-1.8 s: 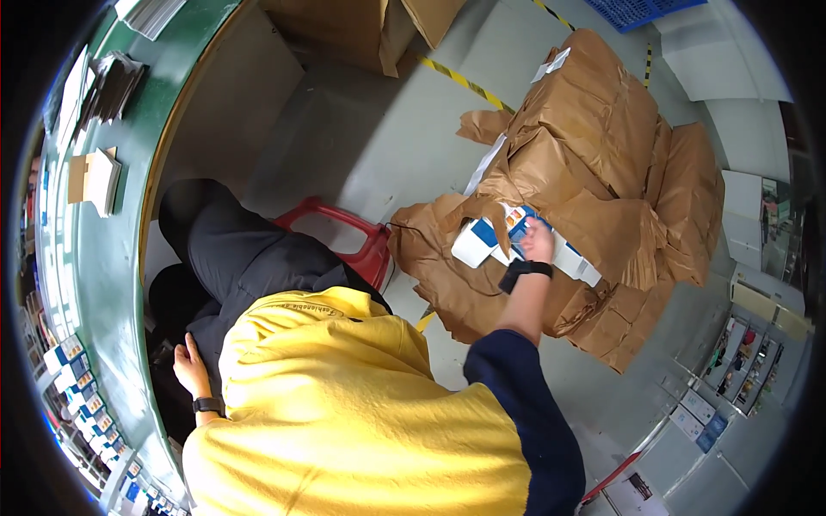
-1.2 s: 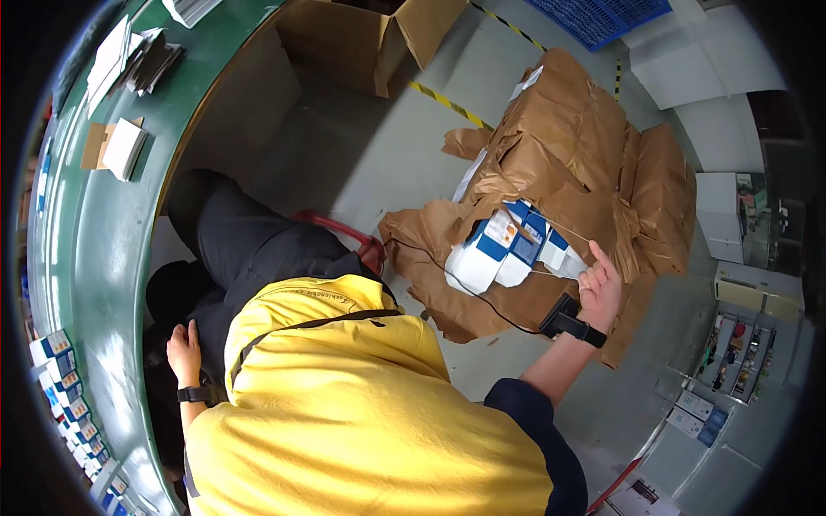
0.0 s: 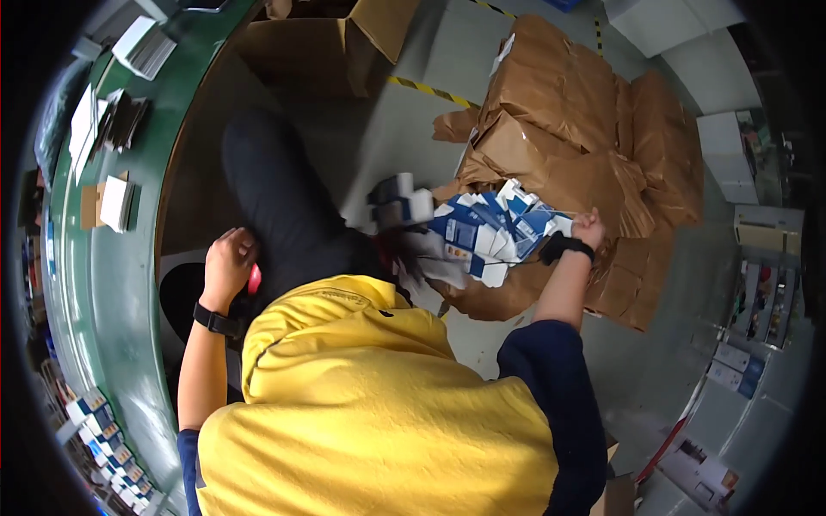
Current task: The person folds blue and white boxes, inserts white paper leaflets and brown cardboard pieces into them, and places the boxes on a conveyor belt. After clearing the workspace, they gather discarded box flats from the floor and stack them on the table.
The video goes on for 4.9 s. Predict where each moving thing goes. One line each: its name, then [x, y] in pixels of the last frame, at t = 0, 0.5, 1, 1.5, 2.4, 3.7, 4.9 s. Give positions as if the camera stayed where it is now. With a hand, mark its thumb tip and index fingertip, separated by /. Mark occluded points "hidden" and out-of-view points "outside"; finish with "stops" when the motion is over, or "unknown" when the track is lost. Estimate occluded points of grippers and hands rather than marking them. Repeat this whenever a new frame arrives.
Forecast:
large pile of blue and white box flats: [494, 230] [478, 243] stops
small bunch of blue box flats: [400, 203] [400, 203] [400, 203] [400, 203] [400, 203] [400, 203] [383, 182]
left hand: [253, 249]/[249, 244] [239, 233]/[236, 219] [255, 232]/[253, 215] [270, 217]/[268, 205] [455, 210]/[456, 212] [455, 206]/[439, 220] [459, 208]/[447, 235]
right hand: [595, 214]/[595, 209] [586, 220]/[583, 216] [558, 225]/[556, 220] [534, 221]/[534, 220] [504, 218]/[499, 212] [326, 147]/[331, 151] [371, 177]/[357, 181]

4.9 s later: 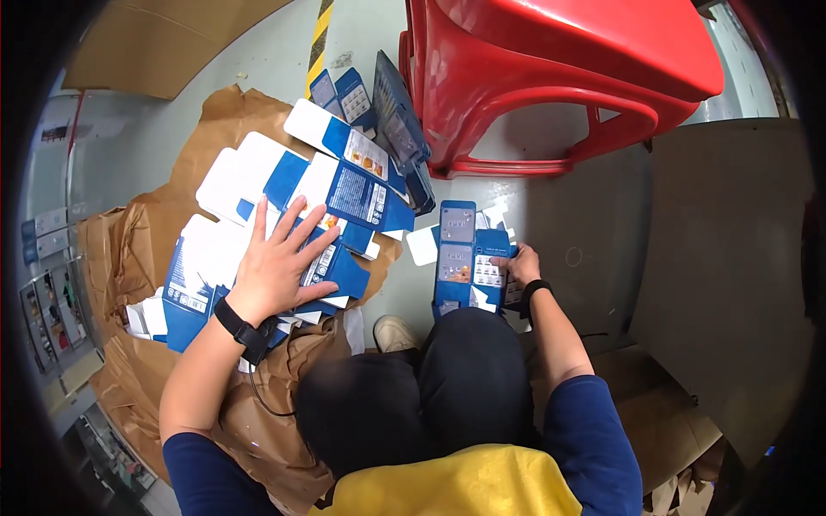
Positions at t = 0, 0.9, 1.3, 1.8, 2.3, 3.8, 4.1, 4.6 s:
large pile of blue and white box flats: [284, 232] [277, 230] [257, 244] [239, 267] [253, 271] hidden hidden hidden
small bunch of blue box flats: [470, 261] [469, 267] [274, 227] [331, 197] [326, 184] hidden hidden hidden
left hand: [334, 288]/[335, 229] [344, 284]/[342, 227] [346, 278]/[342, 226] [314, 283]/[297, 237] [204, 267]/[205, 261] unknown
right hand: [491, 265]/[506, 250] [500, 264]/[501, 249] [513, 240]/[508, 216] [376, 183]/[377, 162] [380, 178]/[372, 175] unknown

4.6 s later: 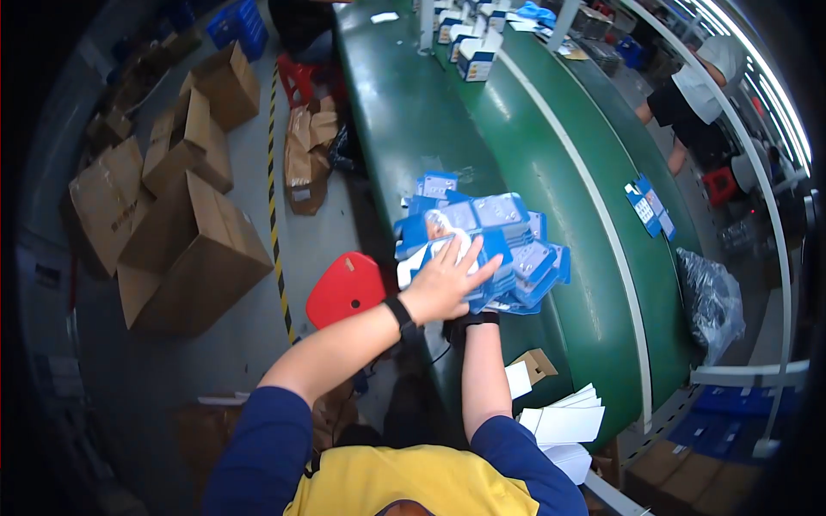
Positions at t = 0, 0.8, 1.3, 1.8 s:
stack of dark blue box flats: [328, 359] [328, 359] [351, 362] [349, 359]
single blue box flat: [301, 353] [301, 353] [319, 353] [316, 345]
left hand: [463, 299]/[501, 261] [324, 375]/[315, 371] [314, 354]/[307, 362] [307, 351]/[304, 347]
right hand: [489, 258]/[488, 245] [374, 404]/[373, 404] [362, 362]/[372, 351] [354, 364]/[357, 355]

